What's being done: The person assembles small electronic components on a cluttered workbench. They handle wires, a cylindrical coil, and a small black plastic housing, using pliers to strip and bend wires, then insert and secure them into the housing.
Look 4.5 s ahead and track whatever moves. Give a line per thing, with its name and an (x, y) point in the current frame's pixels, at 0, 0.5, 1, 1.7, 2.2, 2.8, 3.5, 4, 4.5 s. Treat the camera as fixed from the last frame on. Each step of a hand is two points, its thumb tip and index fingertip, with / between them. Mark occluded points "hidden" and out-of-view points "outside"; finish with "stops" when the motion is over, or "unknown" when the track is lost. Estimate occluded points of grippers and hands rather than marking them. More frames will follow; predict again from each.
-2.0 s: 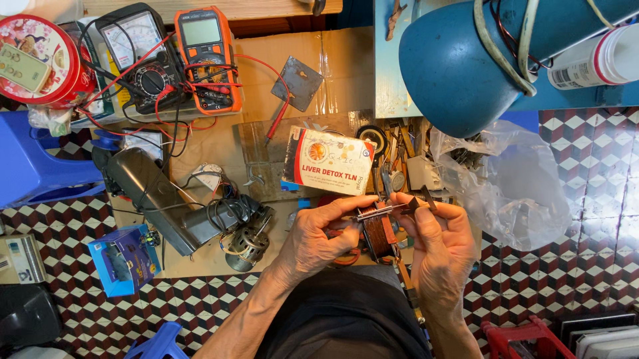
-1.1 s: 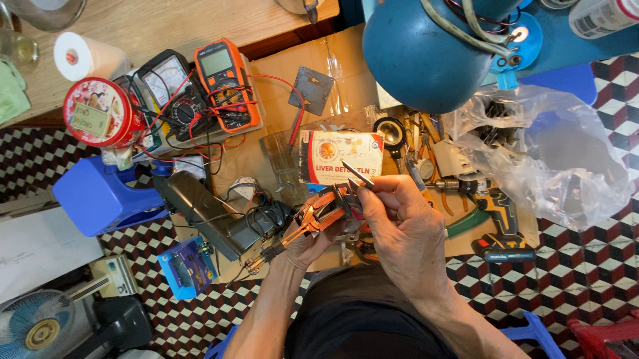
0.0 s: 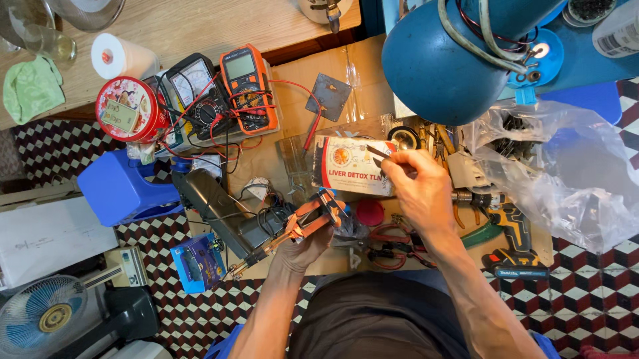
copper coil transformer assembly with soldering tip: (313, 216) (317, 209) (325, 210) (330, 210) (331, 210) (333, 211) (355, 205) (336, 195) (319, 193)
thin notched steel lamination plates: (378, 155) (361, 161) stops
left hand: (297, 212)/(328, 195) (310, 210)/(335, 188) (321, 197)/(335, 185) (323, 197)/(343, 186) (323, 196)/(341, 188) (311, 204)/(346, 188) (336, 198)/(358, 179) (320, 186)/(338, 176) (306, 188)/(318, 179)
right hand: (385, 164)/(387, 160) (380, 179)/(376, 178) (357, 196)/(359, 191) (360, 196)/(367, 194) (359, 200)/(366, 199) (359, 205)/(361, 200) (379, 215)/(369, 182) (390, 172)/(388, 157) (366, 169)/(375, 138)

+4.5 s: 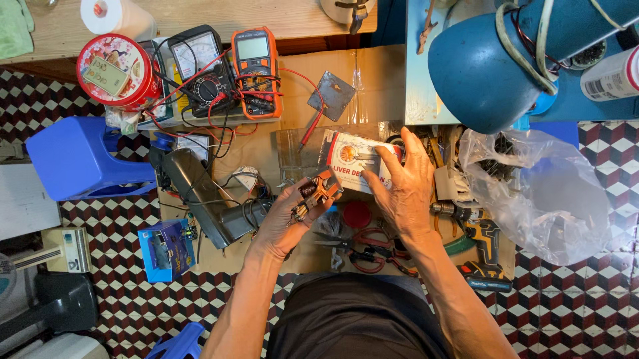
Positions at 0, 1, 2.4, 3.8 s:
copper coil transformer assembly with soldering tip: (318, 192) (324, 191) (327, 212) (338, 215)
thin notched steel lamination plates: (370, 160) (389, 157) (370, 199) (369, 200)
left hand: (307, 186)/(318, 179) (309, 185)/(321, 179) (317, 197)/(345, 188) (324, 205)/(348, 199)
right hand: (367, 175)/(381, 147) (394, 165)/(399, 162) (381, 207)/(376, 204) (372, 211)/(363, 191)

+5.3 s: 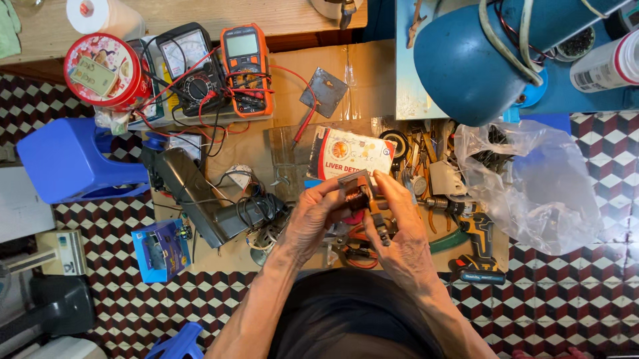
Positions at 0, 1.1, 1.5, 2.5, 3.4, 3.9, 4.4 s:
copper coil transformer assembly with soldering tip: (359, 194) (427, 195) (426, 202) (434, 191) (436, 209) (413, 223) (413, 200)
left hand: (340, 190)/(358, 178) (401, 200)/(415, 183) (390, 201)/(408, 198) (383, 191)/(410, 179) (380, 192)/(410, 189) (374, 204)/(394, 195) (358, 192)/(385, 187)
right hand: (368, 217)/(379, 175) (410, 215)/(410, 199) (407, 218)/(417, 210) (396, 212)/(420, 195) (405, 215)/(425, 198) (392, 228)/(418, 206) (387, 210)/(398, 194)

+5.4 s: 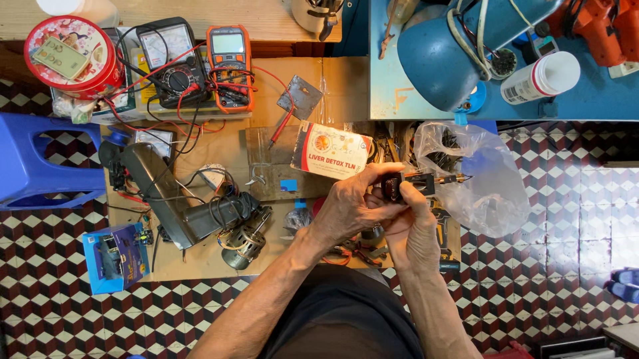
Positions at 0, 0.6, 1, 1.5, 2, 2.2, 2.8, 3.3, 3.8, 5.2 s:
copper coil transformer assembly with soldering tip: (401, 185) (398, 191) (392, 190) (384, 182) (384, 179) (377, 176) (381, 176) (389, 178) (381, 174) (392, 167)
left hand: (404, 207)/(400, 166) (400, 211)/(394, 175) (400, 205)/(391, 171) (385, 206)/(375, 165) (369, 203)/(357, 164) (369, 203)/(354, 164) (390, 193)/(374, 157) (395, 195)/(382, 156) (379, 197)/(369, 157) (369, 198)/(368, 175)
right hand: (407, 189)/(396, 178) (406, 190)/(393, 185) (406, 187)/(394, 180) (389, 184)/(378, 176) (367, 188)/(363, 187) (357, 188)/(360, 187) (400, 173)/(382, 166) (407, 173)/(387, 167) (387, 172)/(369, 167) (379, 169)/(378, 166)

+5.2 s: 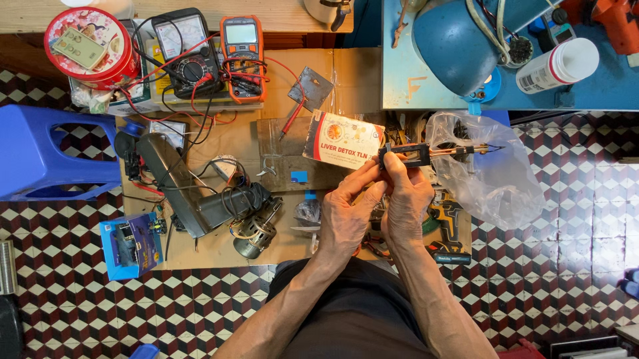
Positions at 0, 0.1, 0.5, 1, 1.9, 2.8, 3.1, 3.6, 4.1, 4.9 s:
copper coil transformer assembly with soldering tip: (405, 157) (406, 156) (405, 157) (363, 142) (348, 137) (343, 133) (343, 134) (349, 134) (355, 142) (355, 142)
white and red Liver Detox box: (344, 141) (344, 141) (344, 141) (345, 138) (342, 134) (339, 126) (339, 125) (345, 130) (348, 144) (348, 144)
left hand: (381, 187)/(381, 165) (382, 187)/(380, 163) (383, 189)/(380, 167) (328, 170)/(316, 150) (324, 152)/(320, 125) (344, 120)/(344, 122) (343, 124)/(344, 123) (342, 119)/(340, 121) (307, 154)/(316, 148) (392, 223)/(390, 215)
right hand: (392, 159)/(390, 155) (395, 158)/(391, 156) (394, 158)/(392, 155) (349, 151)/(363, 142) (339, 144)/(363, 116) (349, 142)/(370, 113) (351, 143)/(363, 127) (355, 148)/(377, 121) (466, 241)/(472, 229) (422, 184)/(413, 172)

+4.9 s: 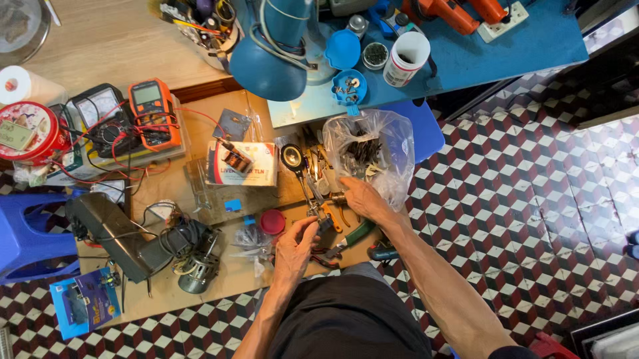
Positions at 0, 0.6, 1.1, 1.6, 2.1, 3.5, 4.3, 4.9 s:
small thin metal strip: hidden hidden hidden (366, 176) (320, 188) (306, 186) (297, 191) (294, 189)
left hand: (314, 227)/(316, 221) (312, 227)/(309, 218) (315, 226)/(311, 216) (342, 192)/(341, 181) (309, 196)/(310, 186) (298, 192)/(300, 181) (286, 188)/(290, 185) (286, 183)/(289, 181)
right hand: (344, 186)/(337, 178) (367, 179)/(368, 174) (367, 177)/(371, 170) (370, 184)/(376, 177) (324, 195)/(326, 188) (312, 189)/(311, 193) (307, 188)/(303, 190) (299, 193)/(301, 188)

